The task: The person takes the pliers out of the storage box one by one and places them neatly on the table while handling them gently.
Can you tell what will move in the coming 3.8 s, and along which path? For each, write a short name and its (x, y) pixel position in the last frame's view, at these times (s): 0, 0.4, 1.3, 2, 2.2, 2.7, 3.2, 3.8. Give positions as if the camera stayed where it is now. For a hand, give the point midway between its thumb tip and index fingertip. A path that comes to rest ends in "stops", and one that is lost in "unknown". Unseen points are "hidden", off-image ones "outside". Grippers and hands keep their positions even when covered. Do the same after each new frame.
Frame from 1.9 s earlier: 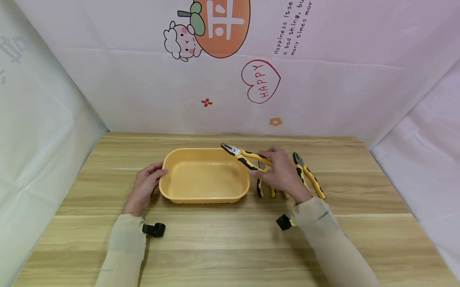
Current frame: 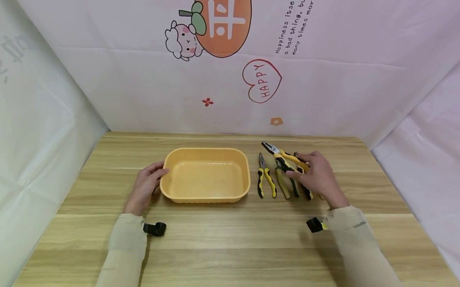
yellow and black combination pliers: (284, 157) (292, 158) (310, 159) (322, 161) (324, 162) (329, 163) (328, 168) (325, 170)
right hand: (297, 165) (303, 164) (321, 167) (331, 168) (334, 169) (339, 171) (335, 176) (333, 178)

